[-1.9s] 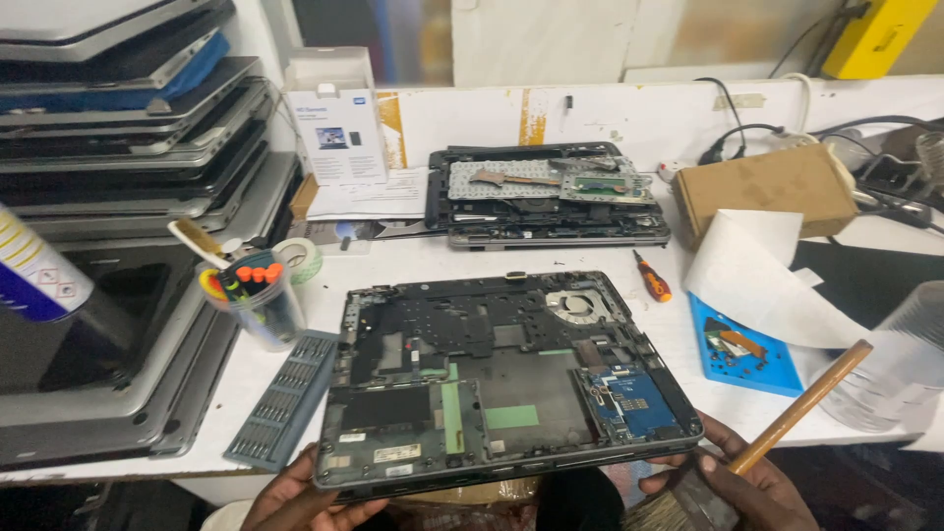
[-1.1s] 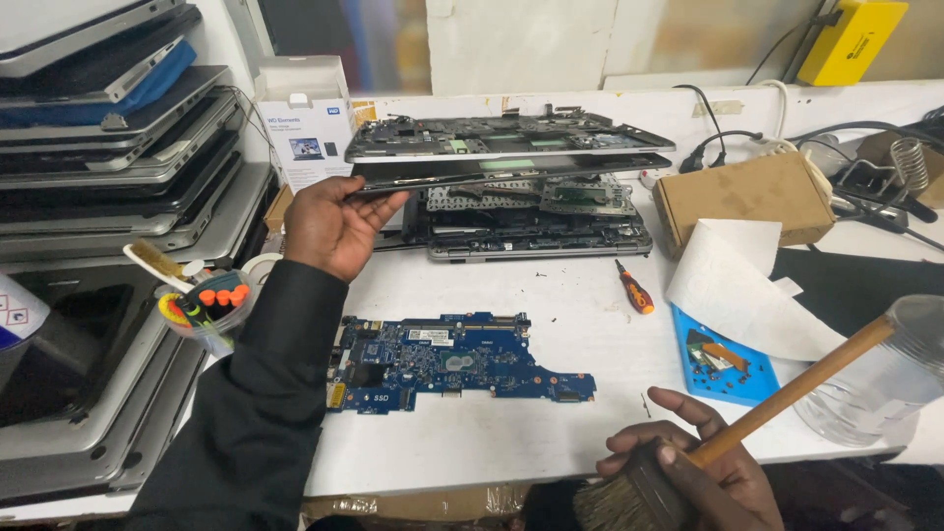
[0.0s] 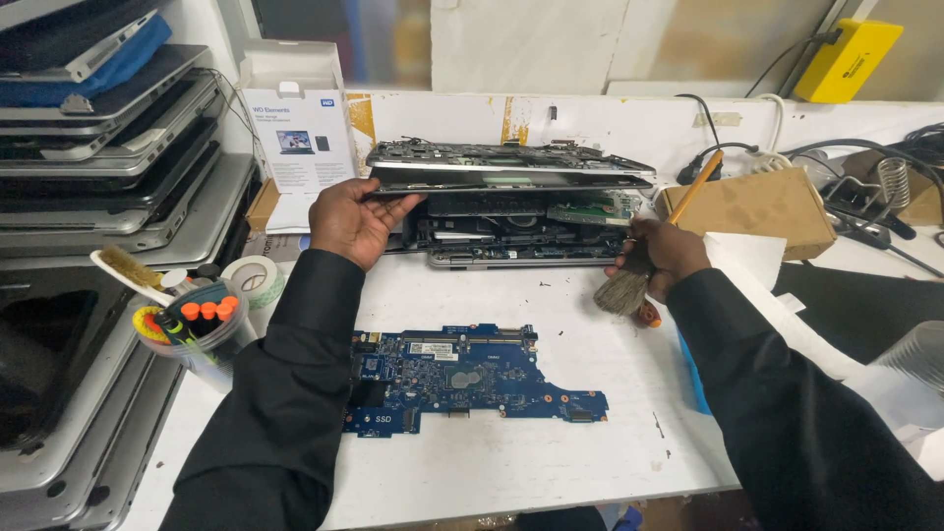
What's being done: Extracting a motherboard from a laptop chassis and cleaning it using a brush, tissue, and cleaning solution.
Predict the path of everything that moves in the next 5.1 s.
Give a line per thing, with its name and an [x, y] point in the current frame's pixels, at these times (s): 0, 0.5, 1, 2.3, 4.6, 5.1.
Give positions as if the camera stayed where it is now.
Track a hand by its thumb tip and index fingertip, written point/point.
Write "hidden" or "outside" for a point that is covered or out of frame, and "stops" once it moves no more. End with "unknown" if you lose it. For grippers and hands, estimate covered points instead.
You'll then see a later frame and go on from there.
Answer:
open black laptop chassis: [509, 165] [510, 172] [510, 168] [510, 170] [512, 192] [512, 192]
paintbrush with orange wooden handle: [658, 239] [667, 290] [635, 332] [556, 373] stops
green touchpad board in metal bracket: [593, 212] [587, 254] [554, 305] [540, 300] stops
copper heat pipe with black heatsink: hidden hidden hidden [587, 225] [531, 308] [531, 308]
left hand: [370, 185]/[375, 186] [375, 189]/[380, 189] [375, 187]/[381, 188] [379, 192]/[387, 189] [345, 507]/[358, 495] [394, 418]/[386, 363]
right hand: [634, 221]/[627, 237] [635, 276]/[625, 287] [602, 314]/[595, 329] [583, 232]/[606, 230] unknown

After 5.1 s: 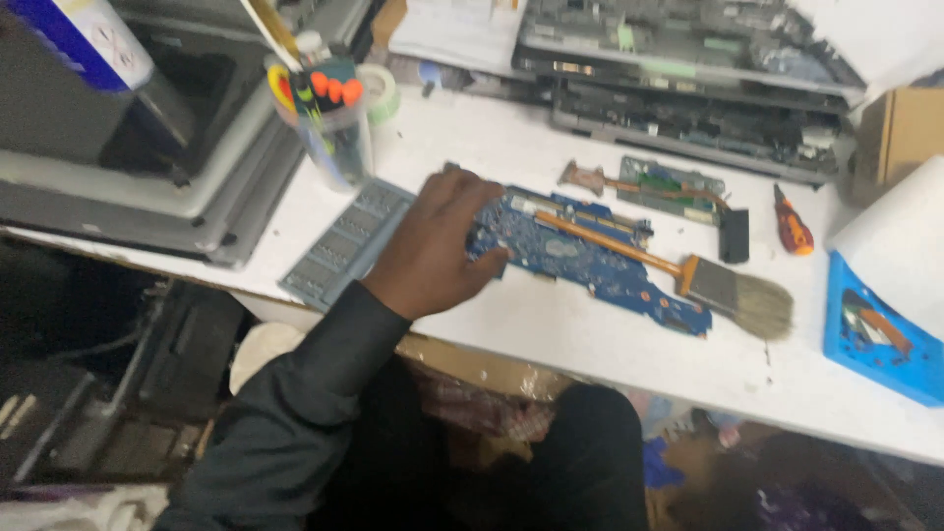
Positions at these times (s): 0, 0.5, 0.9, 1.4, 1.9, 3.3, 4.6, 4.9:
paintbrush with orange wooden handle: [671, 270] [671, 270] [656, 289] [672, 277] [709, 276] [695, 274] stops
blue laptop motherboard: [568, 251] [568, 251] [568, 285] [560, 284] stops
white paper towel roll: [900, 243] [900, 243] [900, 243] [900, 243] [900, 243] [911, 243] [900, 240] [929, 244]
left hand: [499, 252]/[504, 193] [544, 282]/[543, 173] [545, 321]/[536, 196] [549, 331]/[526, 210] [555, 336]/[534, 218] outside outside outside

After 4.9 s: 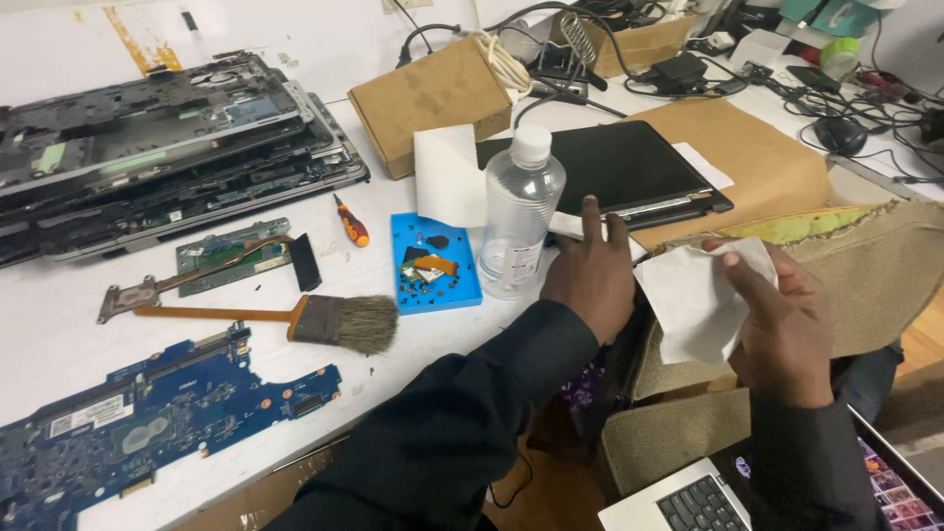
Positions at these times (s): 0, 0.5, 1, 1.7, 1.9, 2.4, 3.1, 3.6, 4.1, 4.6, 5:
blue laptop motherboard: [133, 425] [133, 425] [133, 425] [115, 433] [131, 424] [141, 425] [115, 434] [113, 435] [115, 438] [116, 435] [124, 431]
small piece of white tissue: [701, 299] [592, 425] outside [178, 417] [96, 428] [105, 426] [84, 434] [66, 441] [31, 458] [103, 427] [171, 405]
left hand: [612, 282]/[610, 218] [535, 435]/[533, 391] outside outside/[59, 513] outside/[78, 494] outside/[96, 488] outside/[81, 497] outside/[82, 493] outside/[87, 492] outside/[77, 497] outside/[82, 497]
right hand: [725, 259]/[709, 248] [625, 420]/[635, 404] [218, 501]/[194, 523] [195, 399]/[155, 409] [106, 426]/[77, 428] [116, 416]/[57, 408] [106, 424]/[5, 381] [90, 422]/outside [50, 453]/outside [112, 429]/outside [167, 387]/[120, 372]

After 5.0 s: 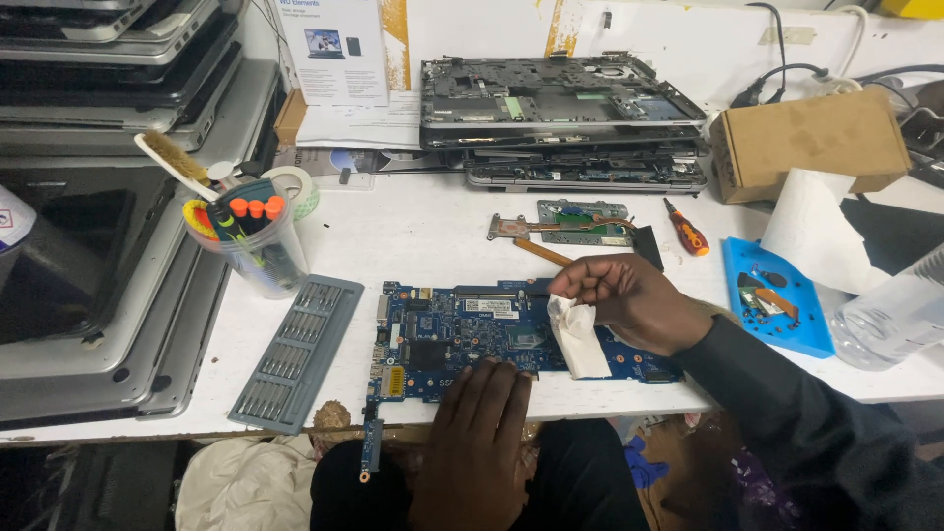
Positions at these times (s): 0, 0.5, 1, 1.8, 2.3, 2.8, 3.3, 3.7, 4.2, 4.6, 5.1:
blue laptop motherboard: [509, 336] [508, 335] [504, 333] [497, 329] [494, 329] [492, 331] [498, 329] stops
small piece of white tissue: [577, 335] [571, 334] [555, 339] [542, 338] [531, 337] [519, 328] [532, 329] [528, 330] [519, 332] [517, 333] [525, 335]
left hand: [527, 433]/[528, 377] [532, 434]/[529, 377] [529, 425]/[527, 374] [517, 417]/[527, 375] [515, 425]/[526, 375] [517, 431]/[524, 376] stops
right hand: [572, 319]/[553, 294] [565, 304]/[560, 318] [558, 326]/[532, 338] [535, 340]/[529, 333] [523, 341]/[521, 329] [504, 323]/[519, 313] [537, 315]/[536, 314] [545, 336]/[538, 335] [527, 332]/[522, 333] [523, 331]/[519, 332] [531, 333]/[525, 336]

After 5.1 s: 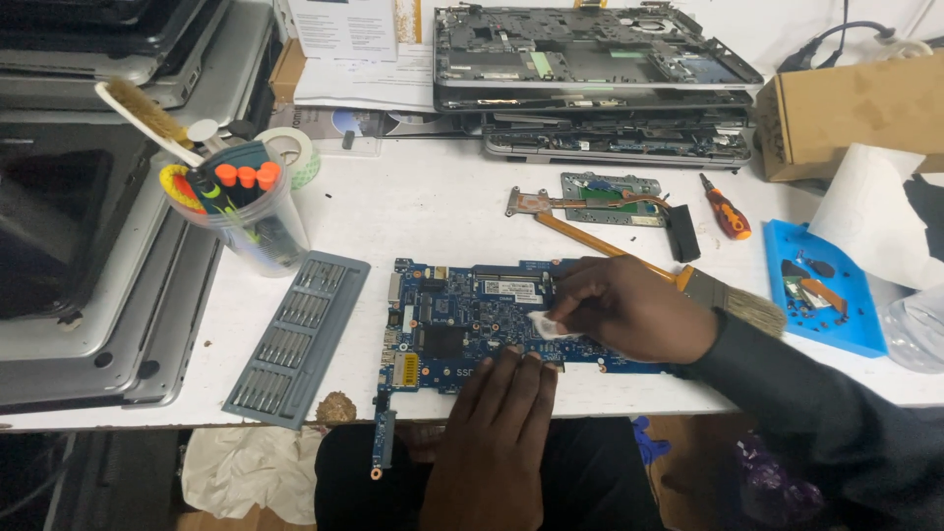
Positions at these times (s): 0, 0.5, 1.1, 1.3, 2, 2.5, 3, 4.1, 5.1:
blue laptop motherboard: [525, 316] [527, 315] [537, 322] [541, 324] [542, 330] [549, 345] [554, 326] [544, 323] [545, 325]
small piece of white tissue: [550, 324] [544, 331] [632, 310] [605, 302] [600, 294] [633, 305] [672, 303] [672, 311] [674, 312]
left hand: [547, 431]/[555, 369] [543, 441]/[553, 369] [547, 436]/[556, 370] [545, 448]/[558, 373] [553, 455]/[564, 377] [468, 443]/[465, 371] [465, 405]/[465, 345] [488, 400]/[471, 331] [486, 399]/[470, 332]
right hand: [557, 322]/[550, 325] [550, 331]/[547, 331] [637, 309]/[632, 304] [611, 303]/[603, 298] [611, 296]/[601, 285] [648, 321]/[639, 279] [683, 325]/[702, 301] [685, 328]/[698, 323] [689, 325]/[698, 320]

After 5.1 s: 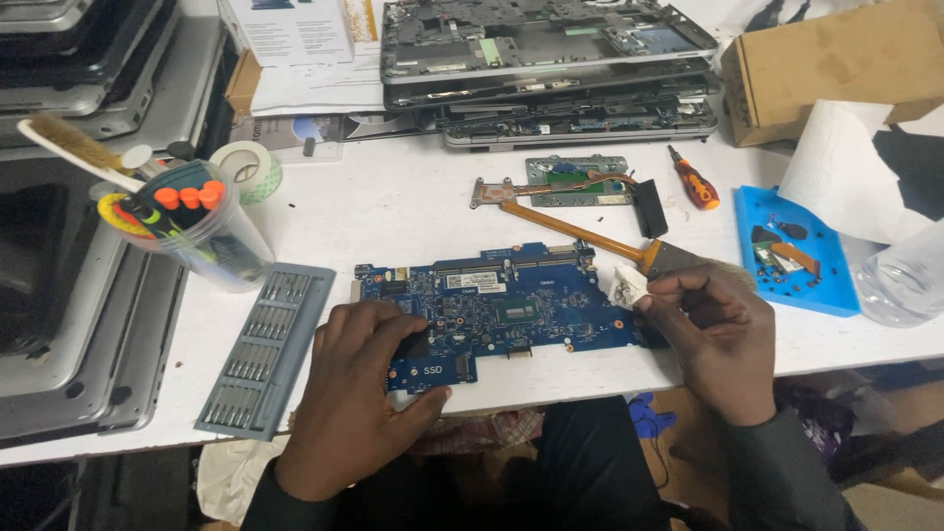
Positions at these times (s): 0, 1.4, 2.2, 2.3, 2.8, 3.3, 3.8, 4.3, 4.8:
blue laptop motherboard: [497, 311] [497, 314] [487, 318] [484, 318] [476, 324] [482, 321] [482, 319] [488, 322] [495, 314]
small piece of white tissue: [627, 286] [623, 283] [563, 268] [559, 271] [522, 270] [507, 255] [339, 186] stops
left hand: [445, 389]/[425, 325] [434, 390]/[420, 324] [383, 386]/[373, 344] [383, 388]/[376, 346] [378, 389]/[373, 344] [383, 387]/[378, 347] [383, 389]/[378, 348] [388, 386]/[380, 347] [402, 391]/[391, 342]
right hand: [645, 297]/[653, 292] [645, 298]/[656, 281] [583, 282]/[587, 280] [577, 284]/[579, 281] [539, 284]/[553, 280] [522, 269]/[533, 267] [460, 232]/[451, 206] [624, 273]/[627, 315] [597, 358]/[598, 324]

